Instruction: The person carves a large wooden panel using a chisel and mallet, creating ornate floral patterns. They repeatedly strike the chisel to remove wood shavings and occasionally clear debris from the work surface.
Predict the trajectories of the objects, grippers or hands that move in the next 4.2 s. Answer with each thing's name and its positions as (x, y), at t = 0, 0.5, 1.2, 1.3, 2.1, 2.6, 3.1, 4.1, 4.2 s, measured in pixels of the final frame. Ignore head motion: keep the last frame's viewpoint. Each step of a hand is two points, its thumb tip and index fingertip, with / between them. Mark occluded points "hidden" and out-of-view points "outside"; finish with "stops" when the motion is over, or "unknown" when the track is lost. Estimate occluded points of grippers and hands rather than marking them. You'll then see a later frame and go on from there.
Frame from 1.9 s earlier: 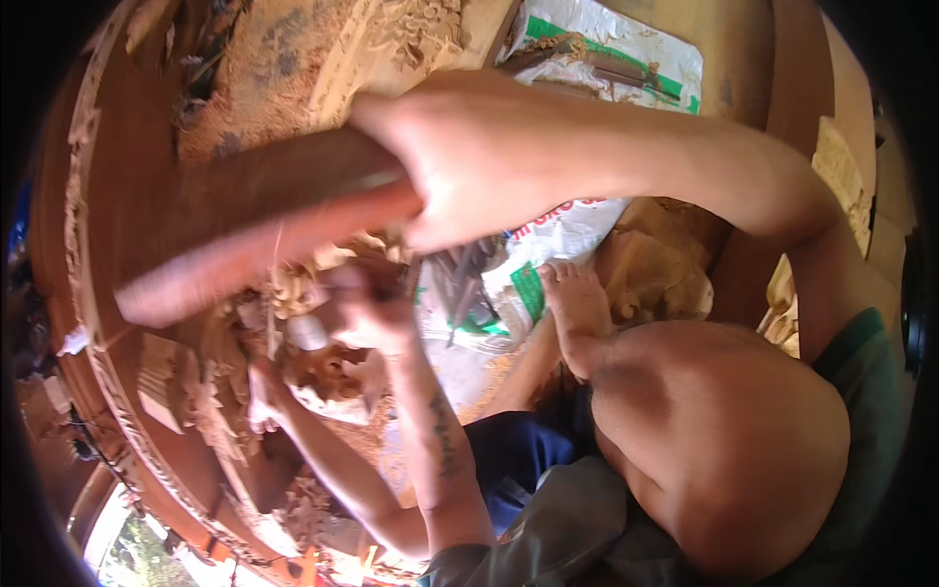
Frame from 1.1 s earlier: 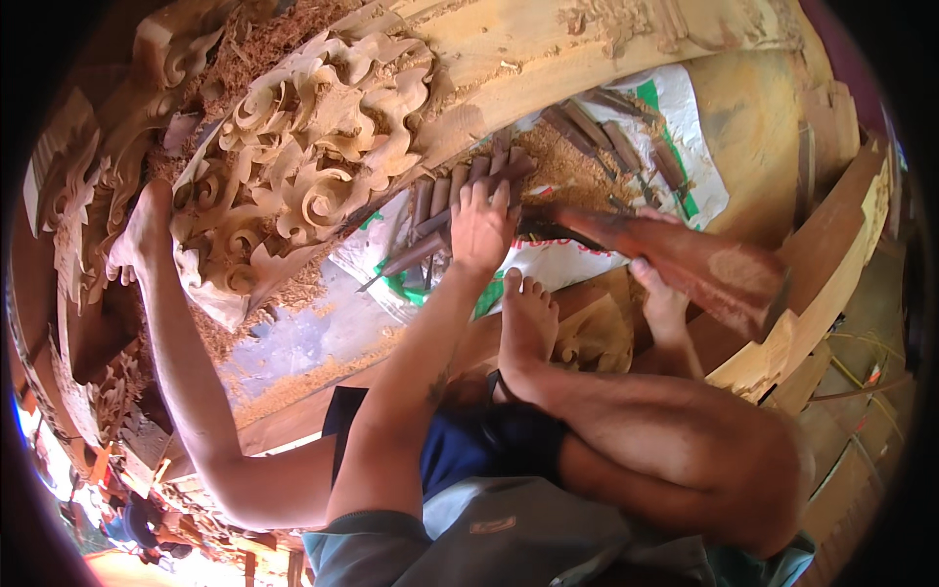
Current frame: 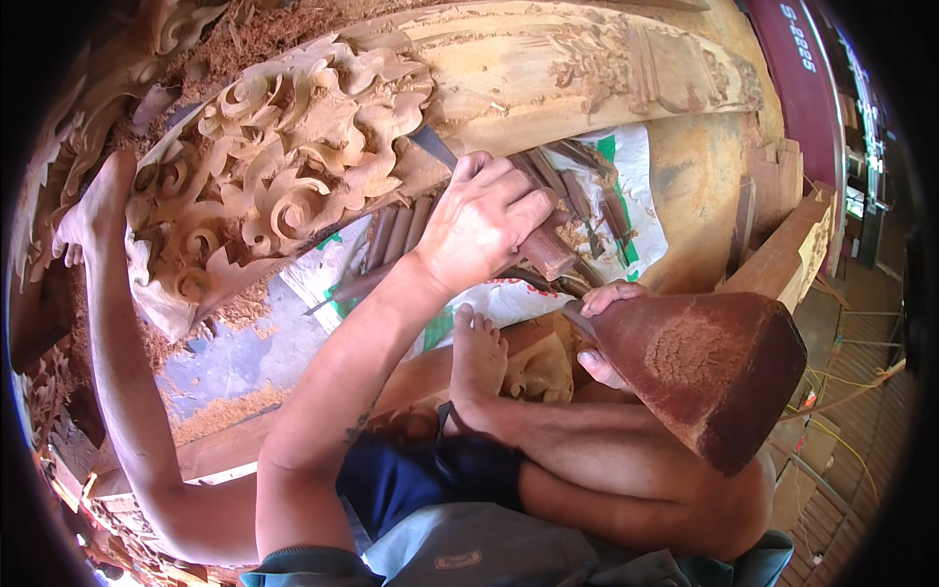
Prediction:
reddish wooden mallet: (682, 360) (663, 388) (669, 310) (674, 301) (559, 236) (707, 360) (625, 232) (677, 254) (671, 261)
wide flat chisel with wooden handle: (499, 205) (487, 211) (493, 258) (508, 247) (468, 196) (489, 183) (477, 186) (502, 225) (519, 222)
left hand: (547, 231)/(544, 203) (533, 248)/(532, 222) (536, 269)/(540, 248) (547, 270)/(550, 249) (518, 220)/(516, 202) (522, 210)/(525, 188) (509, 220)/(516, 199) (517, 248)/(539, 234) (524, 256)/(547, 243)
right hand: (588, 360)/(600, 293) (566, 374)/(602, 308) (571, 348)/(609, 291) (574, 346)/(610, 288) (539, 311)/(576, 263) (573, 329)/(593, 279) (590, 309)/(615, 263) (641, 238)/(660, 226) (639, 248)/(655, 233)

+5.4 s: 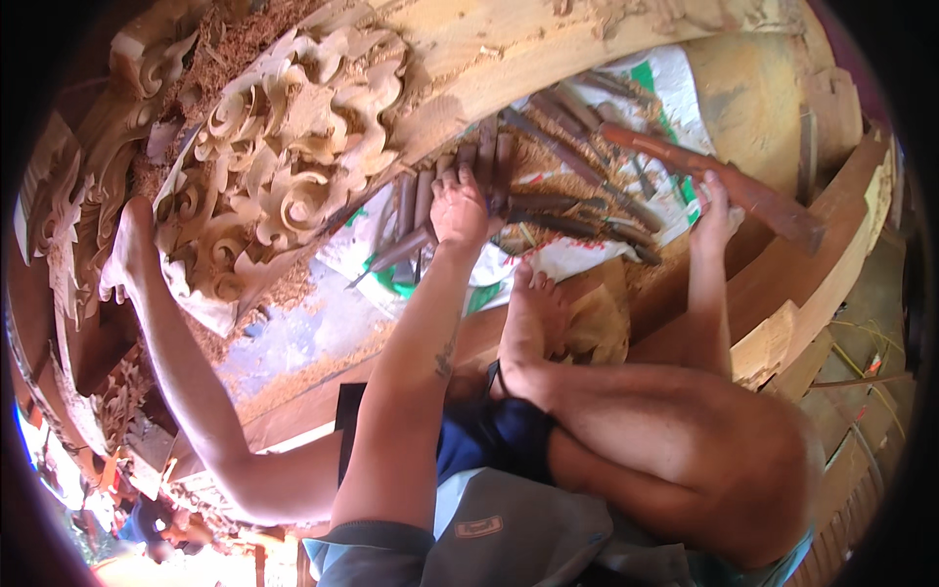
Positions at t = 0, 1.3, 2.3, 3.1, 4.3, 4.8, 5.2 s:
reddish wooden mallet: (714, 179) (637, 214) (624, 203) (682, 97) outside (663, 18) (640, 51)
long shiny-bladed chisel with wooden handle: hidden (501, 134) (503, 164) (500, 62) (439, 54) (464, 60) (466, 68)
left hand: (479, 189)/(463, 167) (561, 150)/(571, 121) (565, 167)/(588, 132) (558, 24)/outside outside (498, 10)/outside (499, 27)/outside
right hand: (711, 173)/(721, 165) (641, 207)/(620, 210) (612, 209)/(608, 209) (672, 125)/(661, 105) (601, 2)/outside (628, 33)/(632, 23) (625, 66)/(623, 49)

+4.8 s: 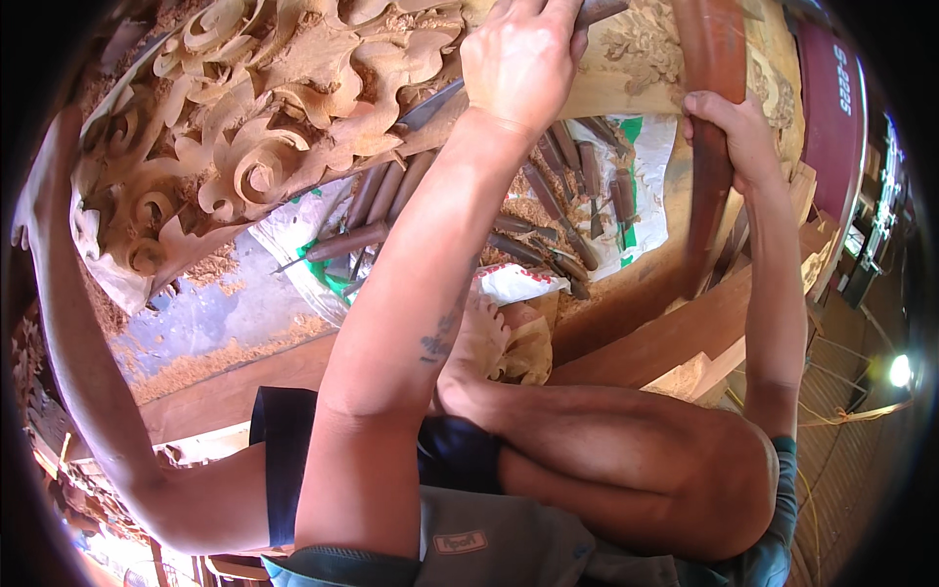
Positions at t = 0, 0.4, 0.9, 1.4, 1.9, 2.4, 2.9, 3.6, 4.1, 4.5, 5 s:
reddish wooden mallet: (714, 110) (672, 123) (685, 154) (712, 150) (706, 156) (668, 163) (666, 164) (695, 160) (691, 167) (596, 250) (585, 229)
long shiny-bladed chisel with wooden handle: (511, 62) (502, 69) (523, 89) (537, 86) (525, 97) (526, 101) (521, 94) (506, 65) (587, 201) (485, 153) (504, 136)
left hand: (574, 30)/outside (559, 45)/(565, 7) (603, 89)/(601, 51) (609, 83)/(605, 49) (597, 98)/(604, 62) (592, 96)/(595, 58) (592, 88)/(598, 46) (567, 48)/outside (642, 202)/(674, 159) (545, 197)/(550, 170) (567, 176)/(568, 142)
right hand: (680, 109)/(679, 97) (655, 132)/(653, 112) (664, 162)/(663, 151) (694, 142)/(683, 142) (692, 148)/(680, 147) (647, 174)/(648, 167) (646, 184)/(648, 167) (667, 171)/(667, 152) (667, 218)/(663, 175) (598, 253)/(573, 239) (581, 237)/(562, 234)

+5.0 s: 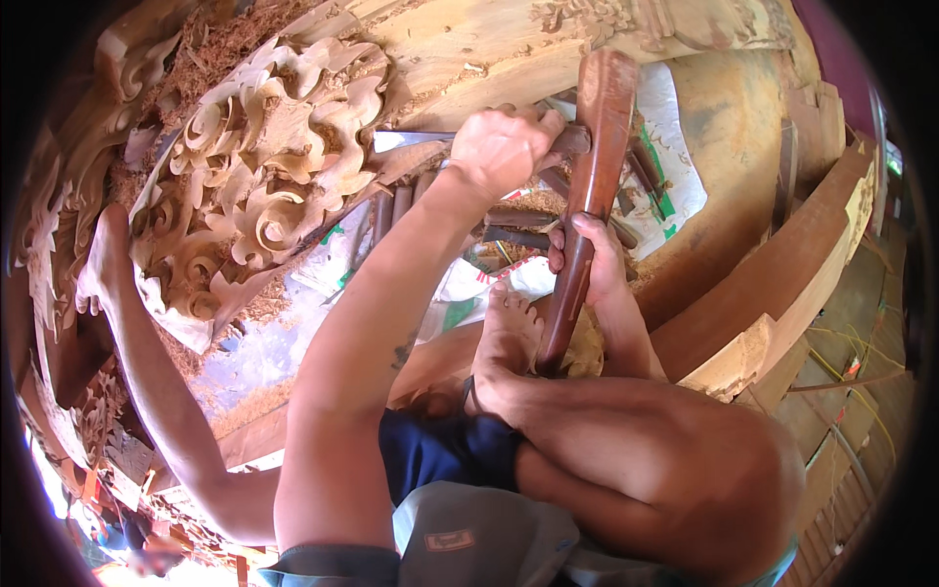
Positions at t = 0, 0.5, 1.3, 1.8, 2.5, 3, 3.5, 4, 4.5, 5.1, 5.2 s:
reddish wooden mallet: (590, 205) (620, 198) (613, 205) (621, 214) (580, 219) (588, 222) (615, 219) (599, 207) (604, 195) (601, 225) (582, 226)
long shiny-bladed chisel with wooden handle: (481, 139) (476, 125) (476, 153) (478, 158) (472, 159) (458, 158) (475, 152) (479, 136) (470, 123) (458, 172) (461, 177)
left hand: (553, 159)/(544, 126) (543, 136)/(532, 103) (532, 164)/(542, 150) (533, 165)/(544, 147) (519, 160)/(529, 144) (537, 155)/(536, 143) (529, 152)/(537, 139) (528, 141)/(533, 120) (509, 112)/(514, 99) (499, 187)/(507, 174) (496, 198)/(498, 192)
right hand: (586, 214)/(570, 216) (596, 209)/(584, 211) (602, 232)/(593, 211) (614, 220)/(597, 212) (577, 224)/(566, 225) (575, 235)/(569, 238) (610, 226)/(596, 224) (583, 224)/(579, 225) (586, 226)/(586, 218) (589, 237)/(580, 236) (564, 248)/(558, 246)

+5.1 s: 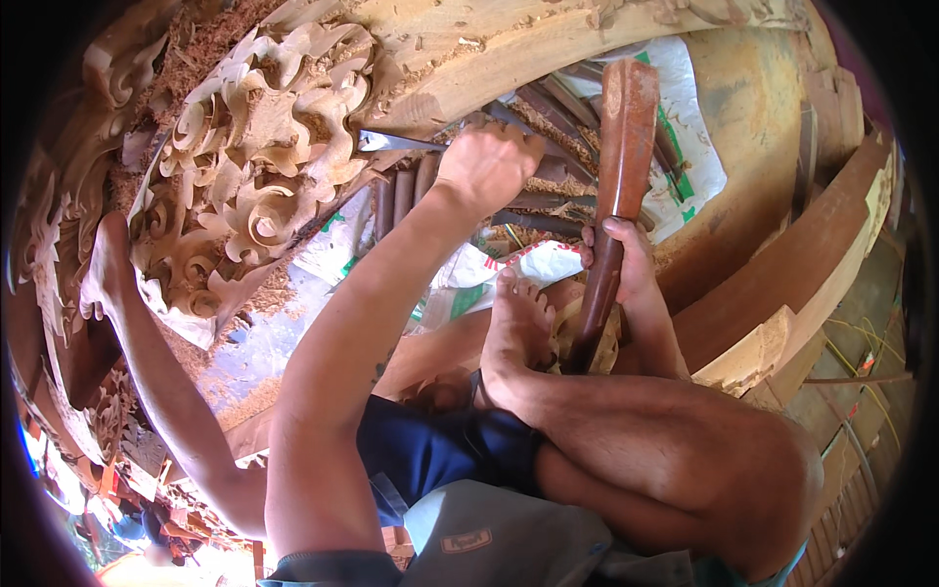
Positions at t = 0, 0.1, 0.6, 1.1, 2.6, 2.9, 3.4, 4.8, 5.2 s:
reddish wooden mallet: (616, 208) (596, 210) (618, 211) (604, 213) (612, 335) (580, 280) (553, 326) (546, 347) (731, 211)
long shiny-bladed chisel with wooden handle: (462, 153) (466, 158) (356, 197) (444, 179) (424, 230) (426, 224) (415, 222) (449, 187) (543, 154)
left hand: (507, 168)/(515, 154) (504, 180)/(506, 173) (424, 169)/(390, 133) (495, 169)/(435, 108) (466, 270)/(474, 260) (463, 269)/(466, 254) (453, 263)/(470, 239) (496, 238)/(497, 235) (612, 208)/(624, 188)
right hand: (604, 221)/(594, 219) (577, 232)/(571, 231) (599, 229)/(594, 231) (589, 244)/(589, 236) (598, 333)/(599, 317) (577, 287)/(588, 272) (564, 294)/(576, 281) (565, 331)/(589, 279) (660, 268)/(680, 209)

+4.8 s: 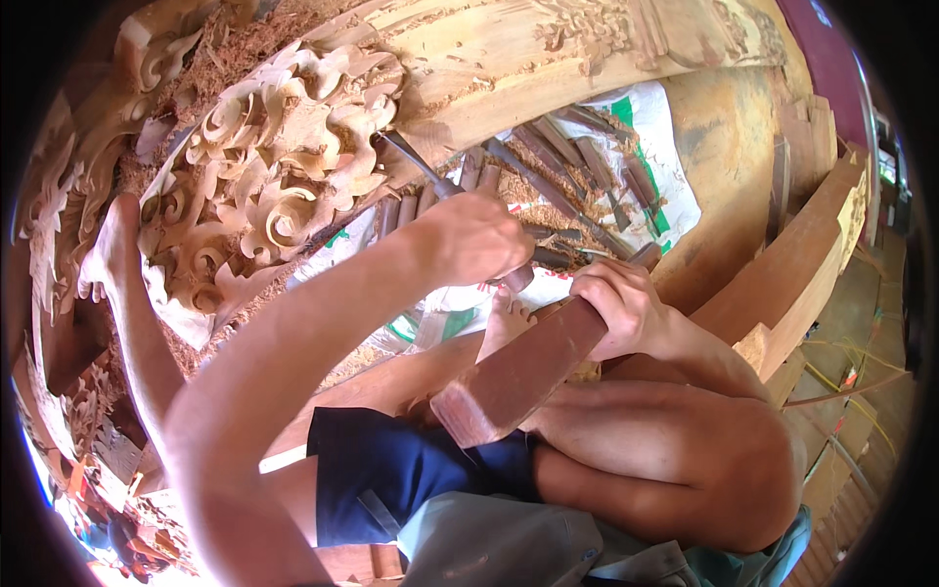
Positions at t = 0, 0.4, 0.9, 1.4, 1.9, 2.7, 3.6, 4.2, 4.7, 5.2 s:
reddish wooden mallet: (543, 352) (704, 229) (619, 244) (586, 223) (607, 232) (615, 234) (593, 230) (604, 239) (592, 230) (600, 227)
long shiny-bladed chisel with wooden handle: (459, 208) (545, 181) (502, 141) (494, 138) (490, 132) (493, 146) (488, 143) (499, 144) (485, 143) (503, 254)
left hand: (498, 256)/(499, 254) (602, 228)/(613, 210) (554, 164)/(564, 154) (548, 149)/(553, 135) (545, 141)/(540, 134) (545, 177)/(556, 166) (540, 162)/(541, 152) (539, 165)/(550, 155) (525, 169)/(521, 169) (540, 268)/(547, 254)
right hand: (559, 340)/(582, 289) (643, 281)/(660, 230) (638, 216)/(607, 219) (618, 185)/(579, 202) (625, 208)/(588, 227) (630, 221)/(597, 228) (611, 201)/(581, 219) (624, 208)/(591, 221) (602, 207)/(570, 221) (589, 254)/(593, 221)

